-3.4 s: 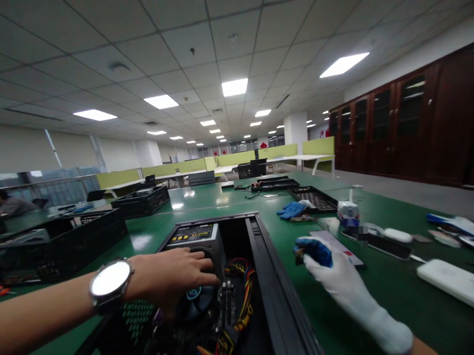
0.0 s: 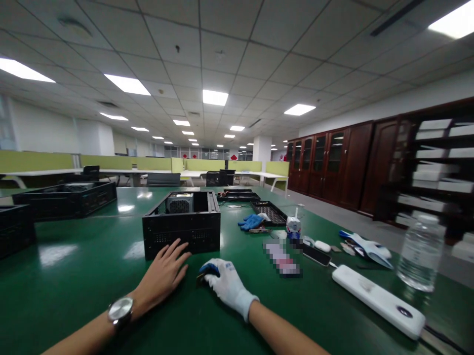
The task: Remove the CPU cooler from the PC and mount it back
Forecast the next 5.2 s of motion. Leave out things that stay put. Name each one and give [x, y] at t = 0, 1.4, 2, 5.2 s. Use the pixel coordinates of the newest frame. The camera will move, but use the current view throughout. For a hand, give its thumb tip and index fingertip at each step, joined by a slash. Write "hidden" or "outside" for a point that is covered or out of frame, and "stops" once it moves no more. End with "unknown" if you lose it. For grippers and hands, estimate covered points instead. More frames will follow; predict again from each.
open black PC case with power supply and cables: [183, 224] [162, 223] stops
left hand: [185, 267]/[192, 255] [161, 308]/[191, 281] [162, 308]/[191, 283] unknown
right hand: [206, 277]/[201, 271] [199, 287]/[197, 281] [199, 286]/[196, 282] [147, 193]/[124, 186]

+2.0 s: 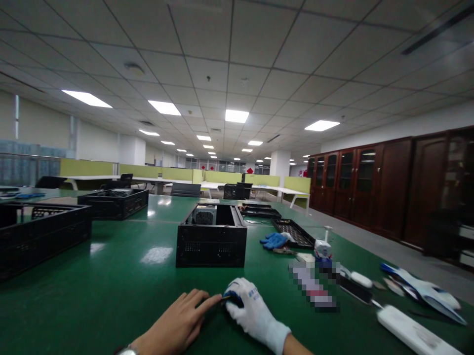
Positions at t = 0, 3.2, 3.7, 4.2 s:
right hand: [229, 301]/[225, 297] [205, 208]/[184, 200] [155, 233]/[132, 219] [210, 331]/[198, 303]

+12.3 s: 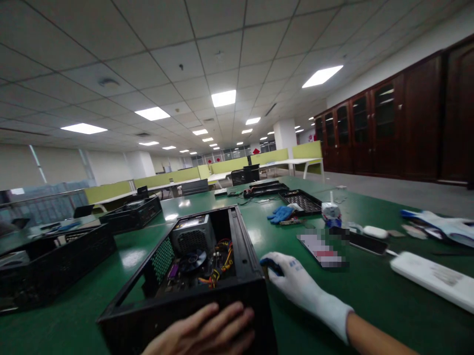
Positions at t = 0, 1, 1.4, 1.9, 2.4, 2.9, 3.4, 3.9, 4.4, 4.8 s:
small square CPU chip: [264, 270] [231, 287] [218, 286] [219, 282] [222, 283] [225, 284] [221, 281] [221, 283] [225, 284] [225, 286]
right hand: [270, 266]/[260, 262] [232, 293]/[230, 289] [217, 295]/[221, 287] [220, 285]/[219, 282] [223, 286]/[221, 283] [225, 287]/[223, 285] [221, 283]/[220, 281] [222, 284]/[221, 282] [225, 288]/[224, 285] [224, 288]/[224, 287]

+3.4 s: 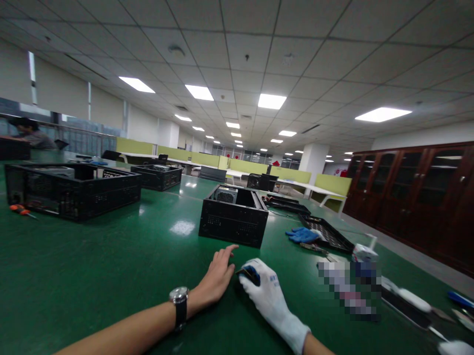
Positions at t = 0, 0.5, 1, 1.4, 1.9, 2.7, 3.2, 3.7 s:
CPU cooler with black fan and finned heatsink: [225, 243] [225, 243] [225, 243] [225, 243] [225, 243] [225, 243] [225, 243] [218, 273]
open black PC case with power supply and cables: [234, 214] [234, 214] [234, 214] [234, 214] [234, 214] [233, 216] [228, 257] [227, 278]
small square CPU chip: [243, 273] [242, 275] [243, 277] [243, 279] [241, 285] [270, 294] [316, 288] [310, 288]
left hand: [233, 265]/[239, 247] [233, 269]/[242, 249] [235, 268]/[240, 249] [239, 265]/[241, 247] [232, 257]/[237, 239] [239, 215]/[236, 208] [244, 266]/[233, 269] [240, 309]/[239, 310]
right hand: [243, 275]/[242, 273] [243, 277]/[242, 274] [242, 281]/[242, 278] [242, 281]/[242, 280] [244, 286]/[243, 284] [278, 301]/[279, 297] [316, 290]/[311, 292] [314, 298]/[308, 286]

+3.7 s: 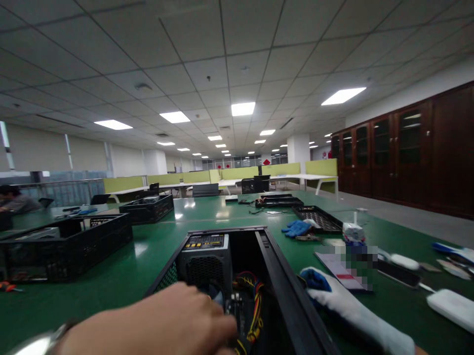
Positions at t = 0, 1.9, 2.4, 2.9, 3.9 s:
CPU cooler with black fan and finned heatsink: [206, 294] [110, 300] [116, 305] [152, 295] [206, 307]
small square CPU chip: [301, 281] hidden hidden hidden [295, 272]
left hand: [221, 324]/[224, 325] [73, 325]/[118, 249] [92, 327]/[131, 252] [118, 326]/[171, 251] [191, 330]/[223, 289]

